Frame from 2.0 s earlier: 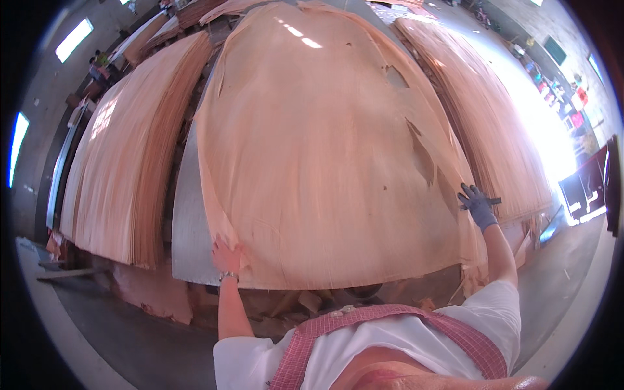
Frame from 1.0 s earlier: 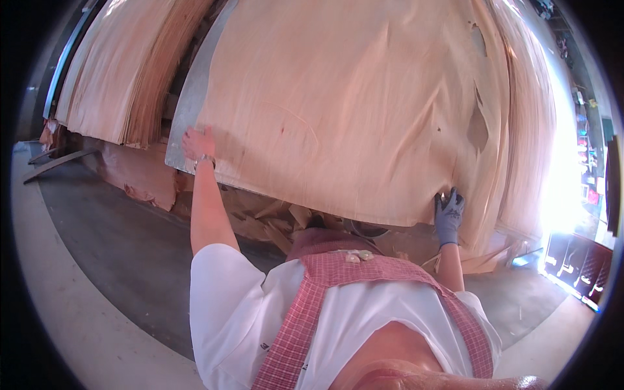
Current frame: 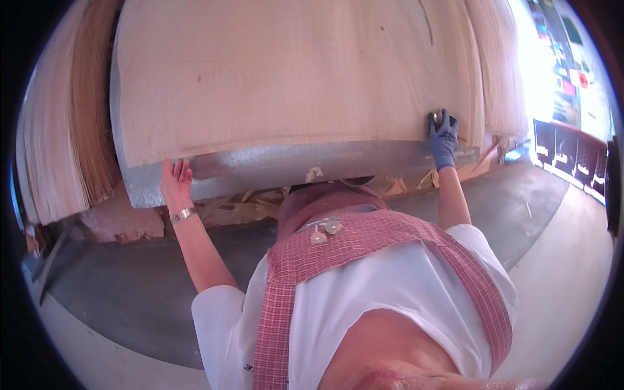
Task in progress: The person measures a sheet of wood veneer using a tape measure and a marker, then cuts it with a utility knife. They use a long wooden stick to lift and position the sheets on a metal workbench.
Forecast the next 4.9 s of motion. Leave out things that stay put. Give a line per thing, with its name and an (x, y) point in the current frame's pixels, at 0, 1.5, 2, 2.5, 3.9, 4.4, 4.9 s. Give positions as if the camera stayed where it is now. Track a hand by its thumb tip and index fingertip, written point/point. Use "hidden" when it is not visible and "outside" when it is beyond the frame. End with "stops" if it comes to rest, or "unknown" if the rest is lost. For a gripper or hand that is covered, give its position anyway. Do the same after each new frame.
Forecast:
large thin wood veneer sheet: (293, 29) outside outside (314, 23) (310, 43) (277, 22) outside
small dark utility knife: (437, 119) (446, 130) (441, 117) (441, 120) (437, 130) (449, 124) (461, 118)
left hand: (163, 155)/(171, 160) (180, 176)/(179, 178) (169, 164)/(172, 172) (168, 164)/(171, 178) (154, 173)/(162, 181) (155, 171)/(159, 184) (291, 98)/(261, 85)
right hand: (430, 115)/(444, 109) (438, 127)/(449, 118) (436, 114)/(447, 107) (437, 118)/(448, 111) (431, 127)/(440, 125) (431, 129)/(443, 126) (458, 115)/(465, 108)

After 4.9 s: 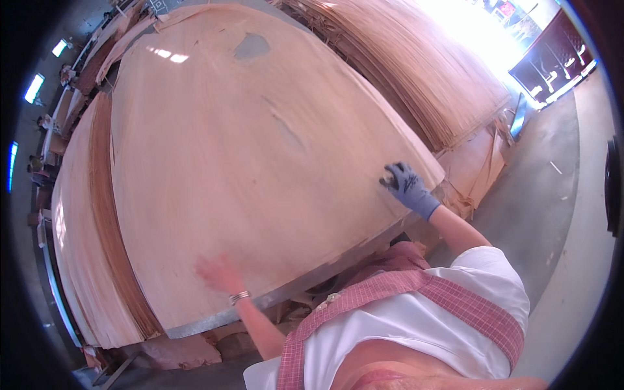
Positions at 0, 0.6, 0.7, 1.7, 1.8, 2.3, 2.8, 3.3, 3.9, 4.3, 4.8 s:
large thin wood veneer sheet: (239, 136) (263, 102) (263, 100) (187, 161) (187, 161) (187, 161) (187, 161) outside outside outside outside
small dark utility knife: (390, 177) (405, 127) (402, 126) (369, 89) (357, 70) (297, 19) outside outside outside hidden hidden
long bamboo stick: hidden hidden hidden outside outside outside outside (208, 3) (214, 2) (209, 6) (198, 12)
narrow veneer offcut: hidden (390, 132) (387, 130) (357, 92) (341, 68) hidden hidden hidden hidden hidden hidden
left hand: (231, 253)/(206, 252) (349, 181)/(322, 166) (346, 175)/(319, 164) (367, 148)/(344, 140) (364, 149)/(341, 144) (262, 37)/(249, 36) (248, 40)/(238, 43) (217, 23)/(213, 28) (214, 10)/(212, 15) (221, 6)/(215, 12) (216, 6)/(207, 13)
right hand: (385, 178)/(390, 163) (399, 131)/(404, 132) (398, 132)/(401, 132) (373, 90)/(370, 90) (361, 72)/(360, 74) (375, 40)/(377, 43) outside outside outside outside outside

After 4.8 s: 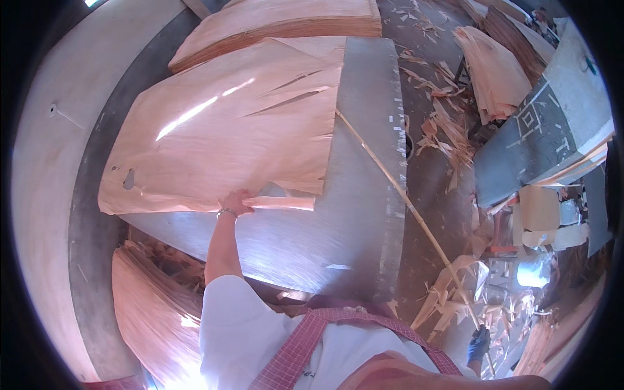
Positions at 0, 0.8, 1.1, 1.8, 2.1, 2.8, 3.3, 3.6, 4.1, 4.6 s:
large thin wood veneer sheet: (224, 136) (232, 128) (241, 135) (276, 135) (276, 135) (263, 80) (258, 57) (249, 64) (247, 65) (246, 73)
small dark utility knife: hidden hidden hidden hidden hidden (402, 94) (341, 63) (340, 65) (329, 55) (327, 53)
long bamboo stick: (405, 200) (413, 190) (429, 211) (457, 222) (492, 178) (298, 54) (265, 64) (262, 67) (252, 64) (250, 63)
left hand: (253, 214)/(247, 191) (292, 224)/(279, 193) (298, 224)/(287, 200) (499, 239)/(498, 247) (519, 207)/(518, 212) (320, 179)/(316, 184) (307, 205)/(308, 238) (308, 209)/(312, 215) (308, 185)/(311, 192) (308, 182)/(315, 189)
right hand: (481, 330)/(482, 328) (484, 308)/(489, 302) (500, 348)/(504, 346) (520, 339)/(522, 339) (512, 297)/(514, 296) (400, 96)/(402, 86) (339, 66)/(340, 61) (337, 65)/(338, 62) (327, 57)/(326, 53) (325, 54)/(325, 50)

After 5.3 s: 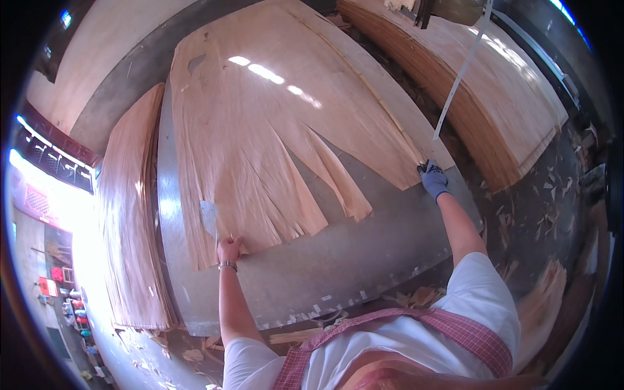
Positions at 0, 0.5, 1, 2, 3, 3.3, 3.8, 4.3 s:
large thin wood veneer sheet: (283, 117) (286, 122) (284, 124) (292, 126) (285, 137) stops
small dark utility knife: (424, 168) (428, 174) (420, 196) (428, 177) (476, 149) (553, 186) (446, 254) (401, 297)
long bamboo stick: (366, 83) (385, 106) (381, 124) (397, 128) stops
white perforated tape strip: (449, 102) (449, 102) (449, 102) (449, 102) (597, 201) (554, 237) (461, 288) (350, 325)
hanging tape dispenser with roll: (444, 10) hidden hidden hidden hidden (535, 9) (504, 20) (504, 20)
left hand: (240, 238)/(238, 248) (243, 241)/(229, 237) (332, 215)/(317, 194) (369, 209)/(370, 188) unknown
right hand: (419, 168)/(428, 162) (422, 176)/(431, 170) (416, 196)/(423, 195) (415, 173)/(416, 160) (458, 159)/(454, 148) (558, 164)/(557, 147) (448, 290)/(443, 264) (403, 306)/(395, 298)

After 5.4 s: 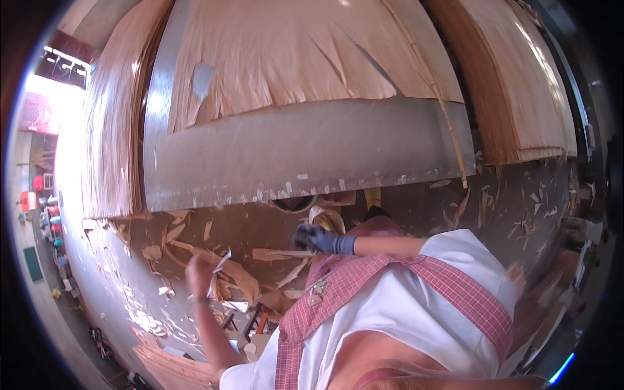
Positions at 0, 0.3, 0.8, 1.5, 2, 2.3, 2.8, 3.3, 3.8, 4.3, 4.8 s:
small dark utility knife: (304, 237) (368, 123) (374, 43) (368, 45) (377, 43) (335, 32) (326, 38) (329, 38) (339, 44) (316, 8) outside
white perforated tape strip: (222, 261) (357, 163) (393, 107) (393, 115) (395, 126) (393, 101) (389, 97) (391, 97) (395, 103) (382, 64) (378, 63)
left hand: (219, 261)/(214, 262) (327, 104)/(319, 95) (348, 62)/(339, 50) (356, 65)/(358, 49) (352, 62)/(351, 47) (340, 65)/(329, 53) (329, 58)/(314, 48) (332, 59)/(316, 49) (333, 59)/(325, 48) (296, 36)/(283, 24) (310, 33)/(301, 25)
right hand: (304, 234)/(292, 226) (366, 128)/(358, 130) (373, 51)/(374, 56) (364, 53)/(368, 57) (377, 47)/(376, 45) (329, 39)/(329, 43) (324, 48)/(324, 51) (325, 48)/(326, 48) (333, 52)/(339, 54) (309, 15)/(309, 18) outside

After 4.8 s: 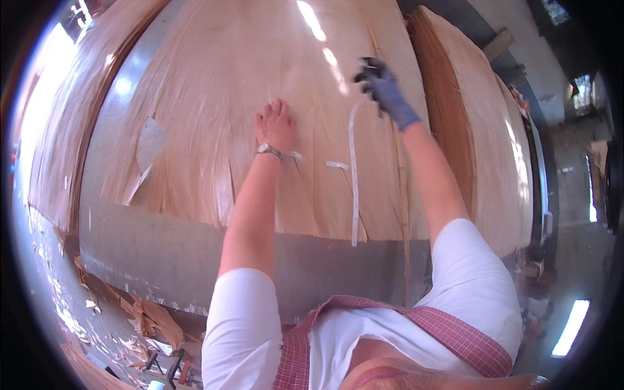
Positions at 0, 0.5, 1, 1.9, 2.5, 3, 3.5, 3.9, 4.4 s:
small dark utility knife: (370, 66) (469, 196) (317, 174) (313, 166) (361, 189) (361, 189) (446, 271) (477, 302) (425, 322)
white perforated tape strip: (353, 166) (460, 192) (409, 213) (348, 228) (373, 235) (373, 229) (432, 250) (474, 267) (424, 315)
left hand: (290, 119)/(284, 102) (299, 211)/(294, 192) (310, 207)/(297, 200) (300, 194)/(288, 188) (341, 213)/(343, 195) (341, 215)/(355, 197) (340, 215)/(356, 198) (333, 214)/(349, 197) (332, 204)/(347, 185)
right hand: (364, 71)/(362, 65) (462, 203)/(464, 192) (309, 185)/(309, 187) (306, 179)/(307, 179) (355, 199)/(358, 197) (356, 197)/(364, 190) (444, 273)/(438, 274) (480, 296)/(480, 294) (424, 323)/(426, 319)

